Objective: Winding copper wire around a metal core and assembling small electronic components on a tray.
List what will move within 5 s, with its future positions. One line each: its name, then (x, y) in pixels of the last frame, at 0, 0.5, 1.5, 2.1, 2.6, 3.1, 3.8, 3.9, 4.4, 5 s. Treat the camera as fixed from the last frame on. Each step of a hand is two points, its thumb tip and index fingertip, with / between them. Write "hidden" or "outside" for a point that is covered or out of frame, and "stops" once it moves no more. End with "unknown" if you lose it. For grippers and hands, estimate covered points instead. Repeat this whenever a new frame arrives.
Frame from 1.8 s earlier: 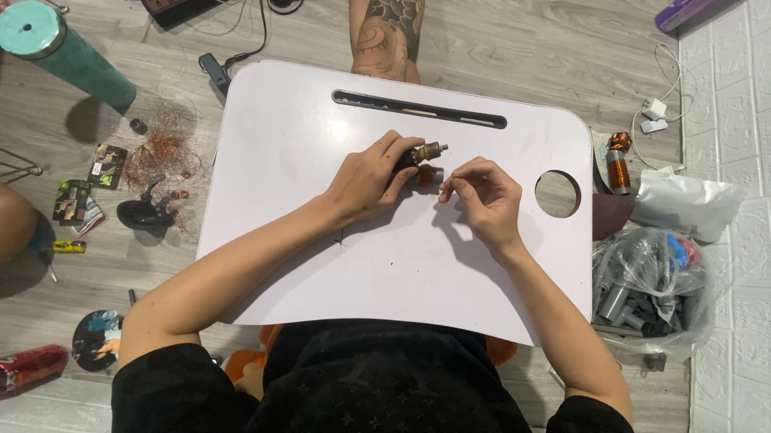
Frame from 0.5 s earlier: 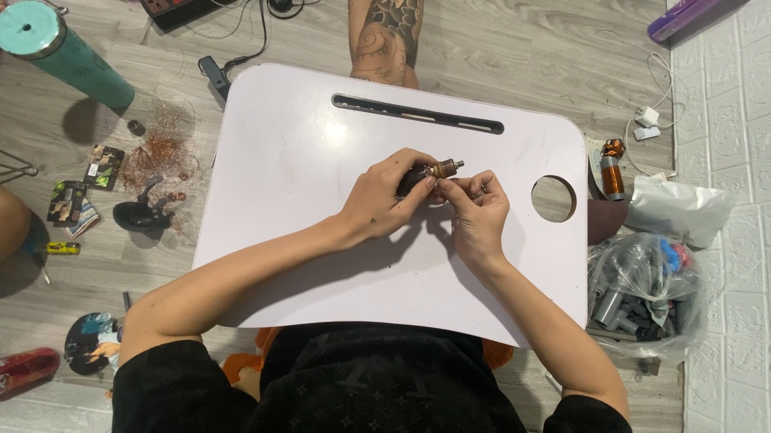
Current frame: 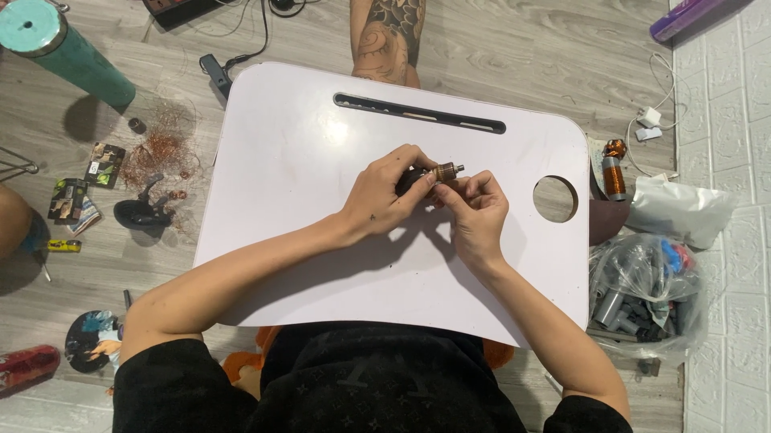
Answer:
dark motor armature with copper windings: (426, 177) (425, 177) (423, 172) (420, 176) (417, 191) (409, 214) (408, 182) (406, 185) (408, 185) (406, 193)
grey tube spool of copper wire: hidden hidden hidden hidden hidden hidden (426, 172) (430, 162) (436, 149) (436, 149)
left hand: (433, 174)/(434, 170) (427, 176)/(432, 175) (424, 182)/(431, 168) (425, 179)/(431, 173) (430, 195)/(424, 171) (409, 221)/(428, 187) (413, 191)/(419, 161) (414, 190)/(418, 159) (414, 191)/(419, 156) (407, 199)/(420, 164)
right hand: (437, 186)/(467, 194) (432, 193)/(464, 202) (439, 186)/(470, 197) (434, 184)/(463, 195) (422, 197)/(435, 192) (425, 196)/(428, 193) (423, 204)/(423, 203) (424, 205)/(423, 203) (423, 205)/(425, 207) (417, 201)/(419, 203)

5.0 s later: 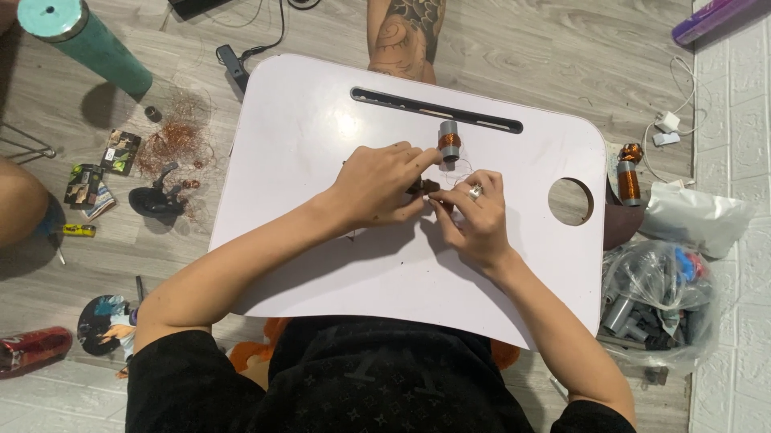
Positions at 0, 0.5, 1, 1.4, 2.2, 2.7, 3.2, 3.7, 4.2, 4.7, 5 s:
dark motor armature with copper windings: (418, 188) (417, 192) (402, 217) (404, 211) (401, 204) (403, 205) (406, 203) (410, 201) stops
left hand: (419, 194)/(433, 160) (426, 201)/(431, 188) (408, 228)/(415, 187) (404, 219)/(409, 201) (402, 222)/(405, 198) (404, 223)/(407, 198) (408, 220)/(408, 195) (409, 219)/(411, 191) (408, 221)/(411, 192) (411, 215)/(413, 186) (412, 211)/(410, 186)

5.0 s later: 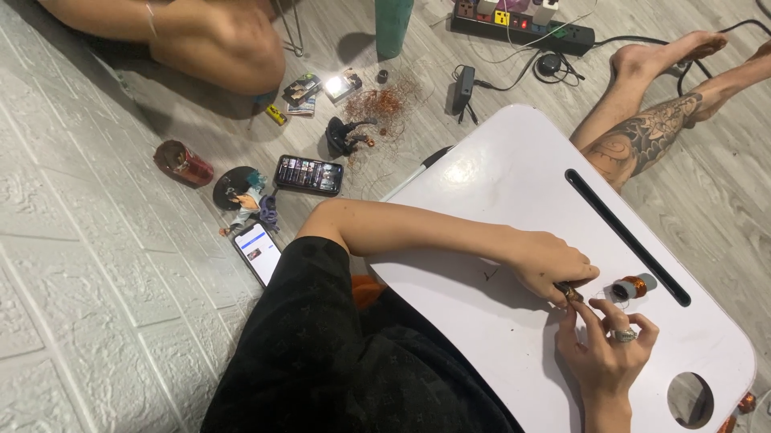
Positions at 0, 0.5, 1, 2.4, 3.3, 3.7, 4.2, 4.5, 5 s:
dark motor armature with copper windings: (566, 291) (582, 279) (588, 275) (611, 296) (594, 285) (605, 301) (609, 285) (622, 288) (602, 284)
left hand: (559, 304)/(573, 284) (582, 283)/(574, 277) (597, 275)/(578, 274) (612, 301)/(605, 303) (580, 307)/(603, 283) (587, 310)/(615, 297) (590, 281)/(619, 279) (610, 300)/(635, 286) (584, 280)/(610, 277)
right hand: (575, 307)/(580, 303) (582, 306)/(585, 305) (576, 306)/(575, 305) (587, 321)/(585, 321) (600, 309)/(597, 309) (621, 314)/(622, 309) (614, 309)/(612, 310) (607, 311)/(607, 312) (613, 306)/(612, 308)

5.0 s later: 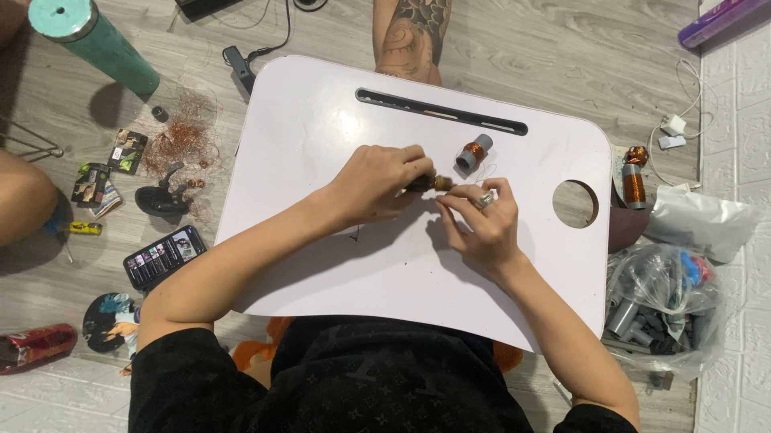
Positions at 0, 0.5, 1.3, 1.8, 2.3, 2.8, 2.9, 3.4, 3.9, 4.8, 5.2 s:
dark motor armature with copper windings: (425, 183) (437, 181) (424, 169) (421, 202) (432, 171) (431, 206) (429, 215) (432, 179) (416, 214) (425, 194) (421, 194)
grey tube spool of copper wire: (475, 153) (475, 153) (475, 153) (475, 153) (475, 153) (510, 184) (525, 190) (554, 221) (554, 221) (553, 207) (553, 203)
thin copper wire strand: hidden hidden hidden hidden hidden hidden hidden (463, 188) (491, 178) (492, 190) (483, 188)
left hand: (412, 189)/(425, 173) (439, 195)/(442, 167) (423, 180)/(428, 160) (415, 207)/(423, 188) (433, 182)/(434, 159) (432, 217)/(444, 198) (426, 224)/(440, 201) (425, 185)/(436, 168) (412, 222)/(435, 183) (418, 202)/(434, 190) (416, 201)/(434, 188)
right hand: (439, 197)/(438, 200) (448, 195)/(445, 197) (440, 200)/(434, 202) (452, 188)/(451, 194) (446, 192)/(441, 195) (449, 191)/(452, 192) (452, 189)/(454, 192) (442, 195)/(442, 201) (444, 187)/(446, 195) (525, 220)/(515, 210) (559, 218)/(552, 190)

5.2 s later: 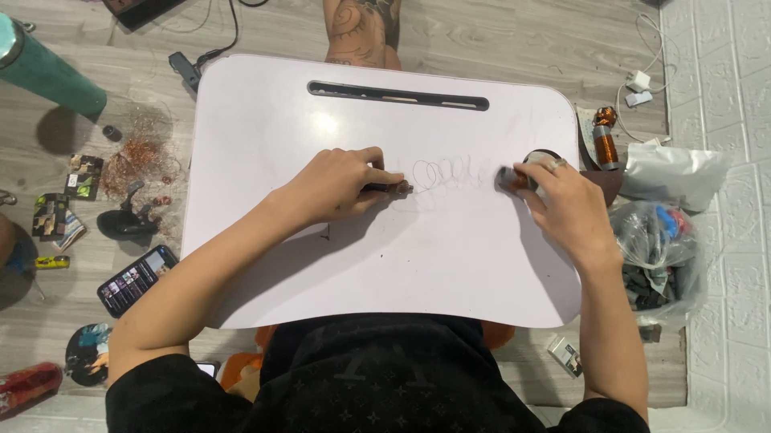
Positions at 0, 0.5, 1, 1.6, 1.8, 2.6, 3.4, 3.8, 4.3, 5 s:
dark motor armature with copper windings: (385, 186) (385, 187) (384, 186) (375, 159) (371, 155) (380, 167) (383, 168) (388, 210) (386, 177) (384, 176)
grey tube spool of copper wire: (516, 179) (461, 99) (455, 104) stops
thin copper wire strand: (448, 172) (425, 149) (422, 127) (445, 154) (441, 154) (456, 157) (453, 153) (459, 147) stops
left hand: (381, 195)/(398, 179) (379, 197)/(397, 180) (379, 194)/(393, 180) (382, 168)/(394, 149) (379, 164)/(390, 144) (383, 179)/(385, 153) (386, 178)/(393, 138) (391, 217)/(408, 171) (393, 190)/(401, 147) (391, 184)/(398, 144)
right hand: (526, 193)/(516, 166) (474, 113)/(460, 88) (439, 176)/(404, 168) (396, 205)/(393, 206) (406, 209)/(396, 207) (403, 197)/(406, 203) (404, 193)/(401, 198) (412, 174)/(409, 186) (411, 183)/(408, 195) (407, 186)/(402, 191)

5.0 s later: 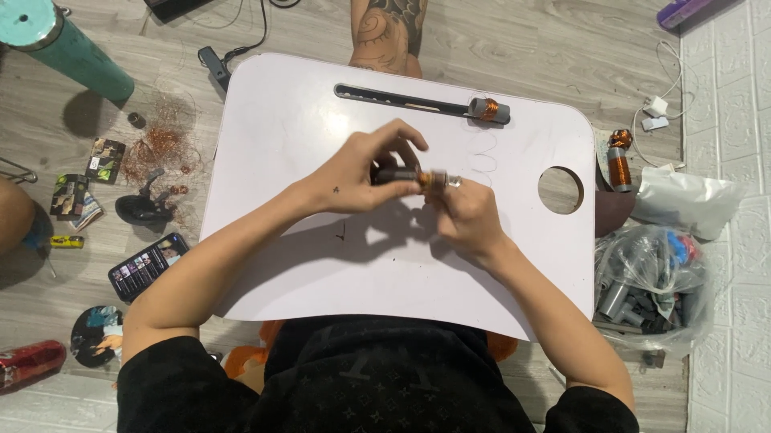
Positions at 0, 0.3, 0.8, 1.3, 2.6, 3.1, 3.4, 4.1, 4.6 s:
dark motor armature with copper windings: (410, 177) (405, 191) (409, 206) (414, 187) (415, 166) (408, 194) (412, 164) (410, 178) (413, 191)
thin copper wire strand: (484, 154) (495, 154) (486, 145) hidden (498, 162) (493, 151) (487, 159) (490, 137) (487, 138)
left hand: (415, 185)/(426, 146) (395, 199)/(420, 163) (409, 209)/(432, 171) (419, 194)/(432, 158) (417, 176)/(420, 144) (406, 205)/(422, 178) (408, 172)/(416, 152) (404, 180)/(426, 148) (418, 195)/(430, 133)
right hand: (429, 189)/(424, 193) (428, 185)/(427, 194) (436, 182)/(437, 189) (437, 183)/(439, 194) (430, 191)/(425, 199) (432, 186)/(426, 194) (434, 183)/(422, 182) (428, 191)/(428, 193) (443, 186)/(430, 184)

